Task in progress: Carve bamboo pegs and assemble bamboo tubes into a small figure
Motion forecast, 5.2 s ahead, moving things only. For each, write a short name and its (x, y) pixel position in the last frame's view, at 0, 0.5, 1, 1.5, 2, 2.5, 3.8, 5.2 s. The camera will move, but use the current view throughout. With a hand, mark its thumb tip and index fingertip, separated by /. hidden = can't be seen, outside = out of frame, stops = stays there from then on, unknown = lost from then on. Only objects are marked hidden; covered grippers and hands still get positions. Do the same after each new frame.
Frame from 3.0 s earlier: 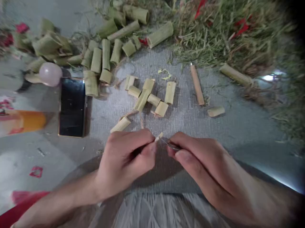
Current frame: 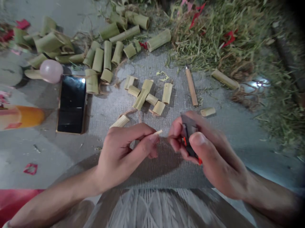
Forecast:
orange utility knife: (191, 136) (171, 137) (170, 137) (170, 138) (170, 135) (175, 142) (172, 139) (169, 140)
left hand: (157, 135)/(156, 154) (158, 136)/(158, 152) (155, 141)/(160, 153) (155, 144)/(162, 150) (155, 138)/(155, 148) (163, 137)/(165, 146) (155, 131)/(152, 140) (154, 138)/(150, 150)
right hand: (182, 129)/(176, 142) (166, 145)/(168, 162) (163, 143)/(171, 158) (161, 147)/(172, 160) (162, 146)/(172, 158) (169, 148)/(170, 152) (167, 144)/(172, 148) (165, 145)/(168, 148)

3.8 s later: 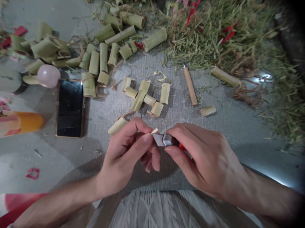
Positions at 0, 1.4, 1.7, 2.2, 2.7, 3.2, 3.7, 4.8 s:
orange utility knife: (171, 141) (168, 143) (169, 144) (172, 144) (170, 143) (168, 144) (180, 154) (175, 150)
thin bamboo peg: (154, 132) (156, 135) (156, 136) (154, 136) (154, 136) (155, 142) (154, 140) (155, 139)
left hand: (152, 134)/(149, 143) (151, 141)/(148, 153) (150, 143)/(152, 152) (149, 136)/(149, 144) (151, 137)/(151, 146) (153, 145)/(153, 156) (152, 141)/(151, 150) (152, 141)/(151, 148)
right hand: (165, 147)/(171, 151) (163, 148)/(167, 150) (164, 151)/(167, 156) (170, 146)/(175, 165) (169, 143)/(173, 163) (164, 147)/(178, 167) (169, 165)/(177, 170) (166, 158)/(171, 162)

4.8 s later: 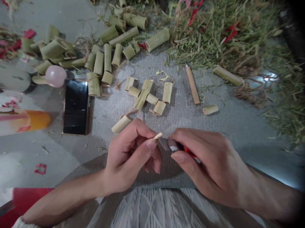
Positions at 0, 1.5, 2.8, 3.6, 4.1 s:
orange utility knife: (177, 147) (173, 141) (178, 146) (175, 145) (174, 145)
left hand: (155, 138)/(154, 144) (150, 135)/(152, 141) (153, 138)/(156, 145) (152, 140)/(150, 148) (152, 146)/(151, 154)
right hand: (168, 154)/(173, 159) (172, 144)/(175, 161) (168, 153)/(174, 157) (165, 148)/(166, 153) (167, 149)/(170, 155)

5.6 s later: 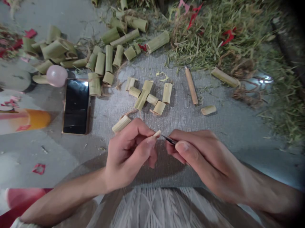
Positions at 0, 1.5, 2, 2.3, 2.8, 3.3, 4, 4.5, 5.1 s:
orange utility knife: (172, 141) hidden (224, 91) stops
thin bamboo peg: (157, 134) (161, 139) (161, 134) (167, 133) (185, 108) (188, 115) (183, 125) (173, 127) (167, 129)
short bamboo tube with side hole: (122, 124) (122, 124) (122, 124) (122, 123) (122, 122) (135, 139) (152, 130) (154, 135) (153, 139)
left hand: (152, 137)/(152, 145) (157, 142)/(159, 147) (162, 139)/(151, 146) (155, 137)/(151, 140) (129, 121)/(120, 124) (137, 133)/(146, 130) (152, 118)/(163, 116) (153, 126)/(160, 123) (158, 131)/(154, 126)

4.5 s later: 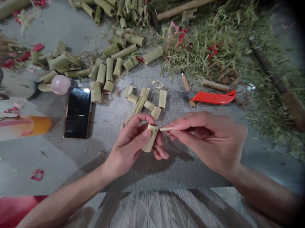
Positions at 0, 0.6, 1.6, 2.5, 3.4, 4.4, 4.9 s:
orange utility knife: (211, 98) (211, 98) (211, 98) (211, 98) (211, 98) (211, 98) (199, 95)
thin bamboo peg: (167, 129) (162, 131) (163, 145) (161, 142) (173, 122) (140, 128) (146, 127)
short bamboo tube with side hole: (150, 137) (150, 140) (153, 149) (152, 145) (112, 114) (107, 113) (107, 113)
left hand: (150, 129)/(155, 127) (154, 133)/(150, 129) (159, 158)/(158, 141) (165, 155)/(158, 139) (124, 112)/(125, 103) (144, 128)/(155, 132) (150, 130)/(155, 133)
right hand: (172, 131)/(172, 130) (172, 132)/(166, 139) (171, 144)/(166, 153) (172, 142)/(166, 146) (178, 124)/(179, 130) (181, 115)/(181, 117) (191, 100)/(188, 95)

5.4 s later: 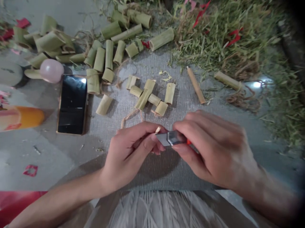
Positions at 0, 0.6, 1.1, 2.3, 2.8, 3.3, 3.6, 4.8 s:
orange utility knife: (177, 138) (178, 138) (179, 140) (178, 147) (181, 137) (176, 136) (174, 140) (183, 144)
thin bamboo peg: (158, 130) (159, 133) (160, 135) (161, 140) (159, 133) (159, 134) (161, 139) (159, 138)
left hand: (159, 132)/(168, 138) (159, 135)/(168, 141) (160, 138)/(168, 142) (155, 145)/(165, 147) (166, 139)/(171, 147) (163, 139)/(164, 159) (162, 145)/(166, 159) (163, 142)/(169, 151)
right hand: (171, 142)/(177, 138) (171, 143)/(180, 144) (172, 145)/(179, 143) (171, 154)/(175, 144) (178, 140)/(178, 149) (174, 140)/(178, 148) (175, 143)/(180, 162) (178, 148)/(187, 151)

